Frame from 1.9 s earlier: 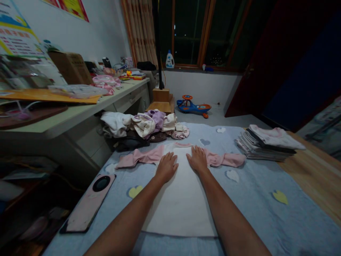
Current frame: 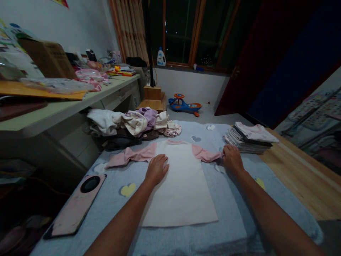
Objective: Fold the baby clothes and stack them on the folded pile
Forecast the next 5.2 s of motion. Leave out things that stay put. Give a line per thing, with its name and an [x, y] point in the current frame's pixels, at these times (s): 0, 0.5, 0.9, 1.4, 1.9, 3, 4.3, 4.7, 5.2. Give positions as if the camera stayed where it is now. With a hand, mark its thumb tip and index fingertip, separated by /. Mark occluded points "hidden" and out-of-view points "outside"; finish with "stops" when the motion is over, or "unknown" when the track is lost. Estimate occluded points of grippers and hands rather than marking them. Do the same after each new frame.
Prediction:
right hand: [225, 155]/[222, 154] [228, 163]/[228, 164] [227, 166]/[226, 167] [230, 152]/[231, 150] [212, 154]/[209, 154] [203, 159]/[204, 152] [215, 150]/[214, 149] [200, 151]/[199, 151] [203, 154]/[202, 153]

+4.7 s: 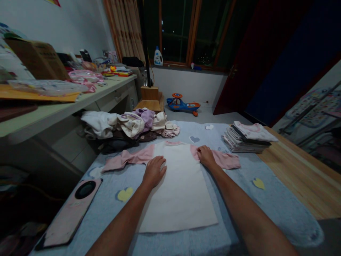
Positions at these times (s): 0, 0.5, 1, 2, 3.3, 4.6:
white baby shirt with pink sleeves: [177, 178] [177, 178] [176, 177] [170, 179] stops
left hand: [165, 166]/[166, 161] [165, 167]/[166, 161] [165, 167]/[166, 161] [115, 158]/[120, 154] [142, 153]/[142, 151] [123, 160]/[115, 153]
right hand: [199, 152]/[198, 152] [201, 154]/[200, 153] [191, 158]/[196, 148] [164, 161]/[165, 154] stops

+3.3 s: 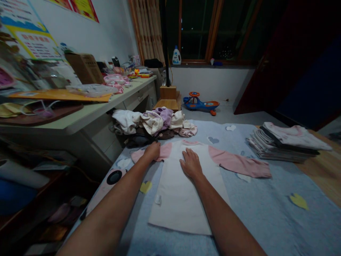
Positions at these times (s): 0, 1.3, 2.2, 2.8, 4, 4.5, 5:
left hand: [160, 150]/[161, 148] [144, 155]/[137, 148] [168, 153]/[170, 151] [175, 152]/[176, 150] [156, 146]/[156, 145] [161, 164]/[166, 160] [160, 159]/[163, 159]

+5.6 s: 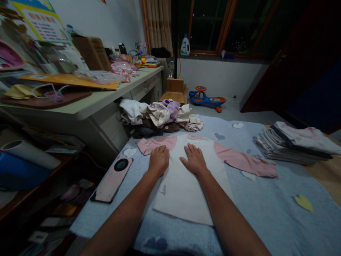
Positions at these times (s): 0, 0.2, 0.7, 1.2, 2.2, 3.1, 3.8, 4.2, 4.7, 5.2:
left hand: [168, 154]/[169, 153] [173, 162]/[176, 160] [169, 164]/[170, 158] [177, 170]/[175, 158] [184, 180]/[183, 164] [178, 190]/[183, 180] [182, 210]/[183, 206] [175, 206]/[181, 212] [189, 216]/[192, 216] [196, 220]/[192, 219]
right hand: [181, 158]/[185, 148] [181, 158]/[185, 147] [182, 157]/[185, 148] [186, 158]/[186, 153] [194, 180]/[194, 166] [213, 189]/[211, 177] [210, 224]/[207, 215] [213, 212]/[211, 215] [210, 203]/[207, 203] [190, 173]/[191, 160]

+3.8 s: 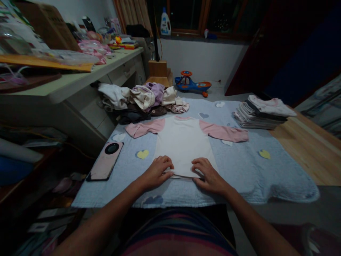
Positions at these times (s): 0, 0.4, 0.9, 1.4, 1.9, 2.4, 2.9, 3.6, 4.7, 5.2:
left hand: [173, 174]/[174, 172] [167, 173]/[172, 176] [180, 178]/[182, 178] [185, 180]/[182, 180] [189, 180]/[190, 178] [199, 183]/[196, 182] [207, 180]/[206, 179] [213, 185]/[210, 183] [174, 178]/[178, 177] [168, 164]/[171, 162]
right hand: [196, 180]/[193, 174] [198, 172]/[196, 173] [195, 165]/[193, 166] [179, 148]/[179, 137] [179, 147]/[180, 138] [189, 146]/[189, 136] [189, 146]/[189, 137] [190, 147]/[190, 138] [192, 173]/[192, 173] [185, 151]/[184, 147]

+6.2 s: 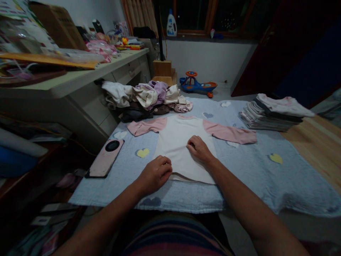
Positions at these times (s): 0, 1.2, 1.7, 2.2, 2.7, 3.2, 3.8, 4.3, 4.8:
left hand: [170, 172]/[171, 174] [181, 179]/[182, 178] [178, 178]/[178, 179] [172, 174]/[176, 173] [165, 176]/[166, 176] [157, 174]/[163, 171] [155, 175]/[158, 174] [149, 177]/[155, 176] unknown
right hand: [188, 145]/[188, 147] [186, 148]/[187, 148] [186, 150]/[184, 145] [186, 150]/[184, 145] [186, 150]/[184, 145] [186, 151]/[184, 145] [171, 163]/[169, 151] [174, 156]/[171, 146] [178, 153]/[177, 154]

